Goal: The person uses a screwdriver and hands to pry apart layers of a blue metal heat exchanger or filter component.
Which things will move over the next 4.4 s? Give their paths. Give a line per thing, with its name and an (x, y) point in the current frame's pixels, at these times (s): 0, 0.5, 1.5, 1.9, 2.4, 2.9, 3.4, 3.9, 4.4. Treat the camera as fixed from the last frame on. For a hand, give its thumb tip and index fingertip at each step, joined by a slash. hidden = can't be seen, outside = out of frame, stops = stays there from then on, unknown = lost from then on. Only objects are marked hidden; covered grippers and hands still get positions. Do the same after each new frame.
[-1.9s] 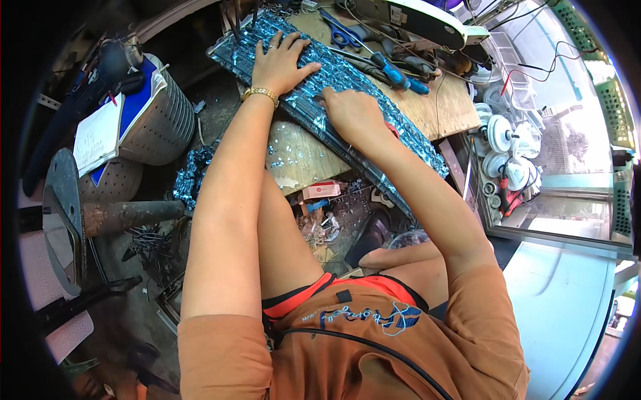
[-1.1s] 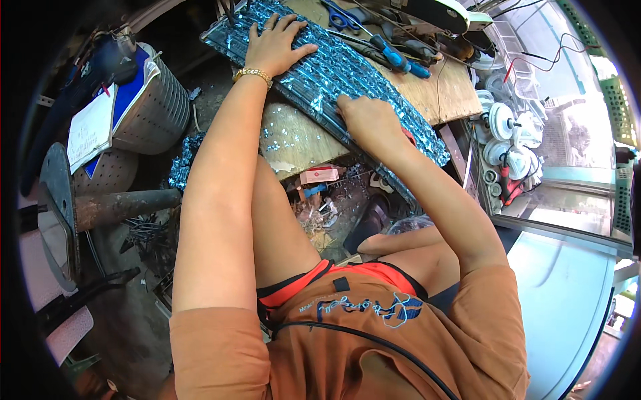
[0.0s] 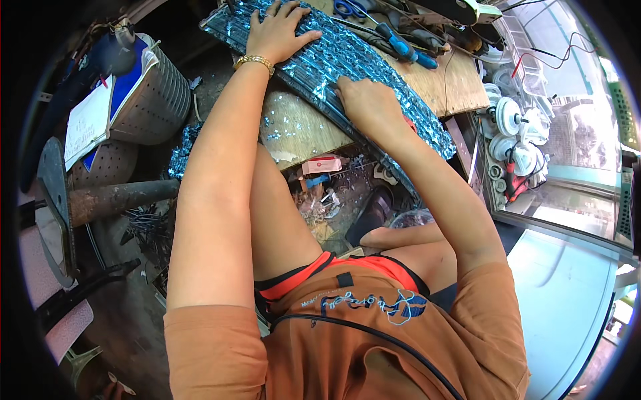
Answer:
blue finned metal heat exchanger: (327, 66) (329, 66) (336, 71) (339, 72) (337, 74) (340, 79) (339, 86) (344, 77) (344, 77)
red and silver utility knife: (408, 122) (411, 126) (420, 137) (424, 142) (433, 151) (449, 172) (444, 170) (435, 193) (425, 207)
left hand: (319, 36)/(305, 12) (317, 37)/(305, 13) (314, 37)/(302, 13) (315, 38)/(305, 13) (315, 37)/(303, 13) (312, 37)/(302, 12) (303, 30)/(298, 3) (193, 147)/(187, 124) (237, 266)/(242, 261)
right hand: (338, 93)/(346, 91) (347, 101)/(348, 101) (380, 116)/(389, 116) (355, 110)/(361, 105) (364, 122)/(370, 117) (386, 141)/(393, 137) (456, 148)/(445, 127) (446, 183)/(425, 169) (429, 205)/(415, 190)

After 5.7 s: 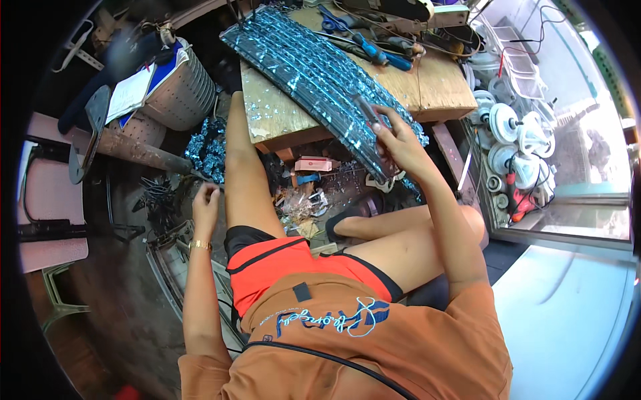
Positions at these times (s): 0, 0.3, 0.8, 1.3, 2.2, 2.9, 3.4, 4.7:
blue finned metal heat exchanger: (320, 78) (320, 78) (320, 78) (327, 83) (329, 86) (331, 87) (331, 87) (337, 100)
red and silver utility knife: (377, 130) (333, 100) hidden hidden hidden hidden hidden hidden
left hand: (218, 192)/(217, 191) (255, 78)/(254, 69) (320, 57)/(315, 38) (327, 67)/(318, 42) (318, 65)/(309, 39) (318, 65)/(308, 39) (317, 65)/(308, 39) (311, 64)/(308, 38)
right hand: (373, 129)/(370, 113) (339, 109)/(343, 101) (343, 113)/(350, 112) (348, 120)/(350, 119) (373, 145)/(373, 142) (362, 135)/(370, 133) (371, 145)/(369, 142) (395, 179)/(401, 179)

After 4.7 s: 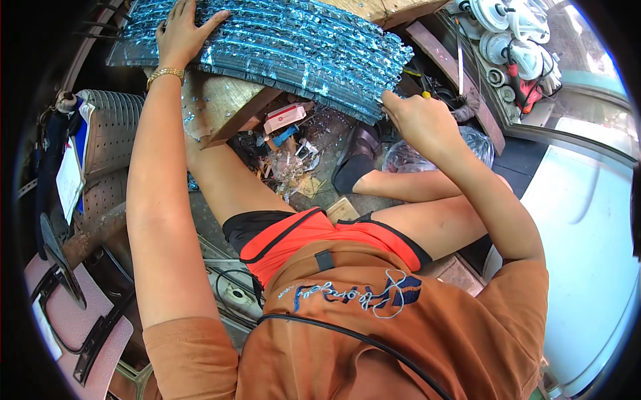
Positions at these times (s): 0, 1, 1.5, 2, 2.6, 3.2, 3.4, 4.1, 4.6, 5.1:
blue finned metal heat exchanger: (275, 42) (253, 46) (242, 40) (245, 34) (259, 43) (269, 40) (243, 50) (241, 46) (224, 47) (198, 45)
red and silver utility knife: hidden outside (296, 77) (290, 78) (362, 116) (430, 139) (448, 71) outside outside outside
long screwdriver with blue and black handle: outside outside outside outside outside outside outside outside outside (321, 127)
left hand: (221, 20)/outside (229, 23)/outside (227, 15)/outside (224, 16)/outside (219, 21)/(201, 2) (221, 17)/outside (212, 21)/(191, 2) (133, 46)/(132, 54) (130, 40)/(110, 55) (226, 102)/(253, 22)
right hand: (388, 112)/(394, 108) (318, 11)/outside (292, 85)/(303, 75) (295, 85)/(302, 81) (379, 130)/(376, 122) (430, 143)/(431, 137) (444, 82)/(451, 73) outside outside (397, 188)/(376, 147)

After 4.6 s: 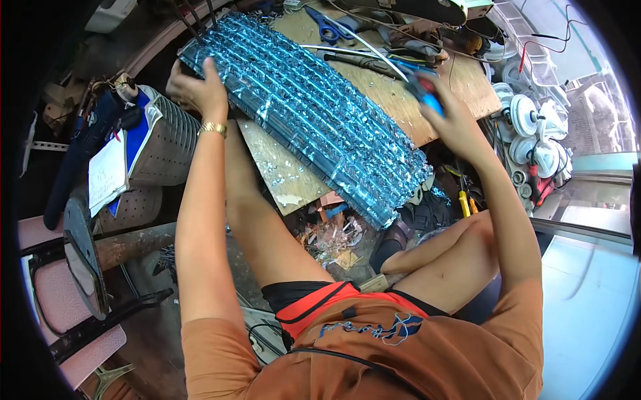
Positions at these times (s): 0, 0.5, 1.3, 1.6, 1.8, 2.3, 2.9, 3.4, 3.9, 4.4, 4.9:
red and silver utility knife: (406, 66) (414, 89) stops
long screwdriver with blue and black handle: (407, 80) (411, 236) (403, 235) (407, 250) (402, 245) (398, 247) (397, 251) (399, 248) (402, 241) (415, 237) (411, 234)
left hand: (216, 60)/(189, 64) (317, 180)/(360, 110) (322, 183)/(359, 118) unknown
right hand: (423, 108)/(420, 77) (448, 284)/(441, 253) (438, 279)/(432, 254) (437, 292)/(435, 271) (432, 286)/(429, 265) (425, 289)/(423, 266) (427, 292)/(425, 269) (431, 289)/(427, 266) (435, 281)/(431, 258) (449, 281)/(443, 258) (441, 277)/(438, 254)

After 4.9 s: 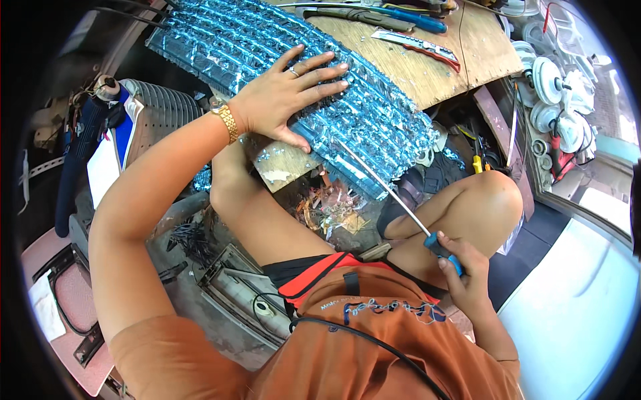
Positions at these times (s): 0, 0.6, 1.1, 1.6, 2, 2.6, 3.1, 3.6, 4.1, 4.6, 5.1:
long screwdriver with blue and black handle: (410, 213) (412, 211) (418, 224) (420, 229) (413, 221) (417, 236) (408, 233) (416, 238) (417, 242) (419, 238) (429, 235)
right hand: (440, 262)/(439, 238) (452, 266)/(443, 238) (447, 271)/(447, 250) (449, 281)/(448, 261) (439, 276)/(441, 253) (447, 286)/(445, 267) (443, 281)/(441, 262) (445, 284)/(444, 265) (449, 287)/(446, 270) (445, 283)/(445, 264) (456, 281)/(454, 263)

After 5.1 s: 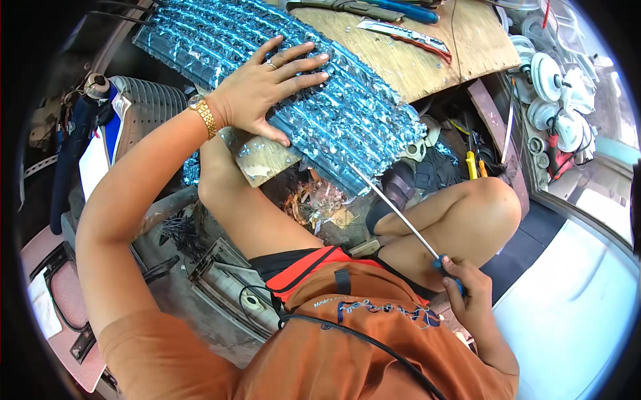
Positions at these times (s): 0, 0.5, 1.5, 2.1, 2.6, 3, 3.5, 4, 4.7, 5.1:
long screwdriver with blue and black handle: (416, 232) (409, 226) (411, 220) (409, 237) (415, 245) (411, 249) (405, 241) (422, 235) (426, 241) (413, 236)
right hand: (444, 281)/(442, 262) (434, 276)/(435, 260) (441, 275)/(441, 253) (438, 287)/(436, 265) (443, 295)/(444, 277) (438, 297)/(439, 280) (431, 291)/(432, 275) (444, 286)/(446, 267) (452, 287)/(452, 265) (434, 286)/(436, 266)

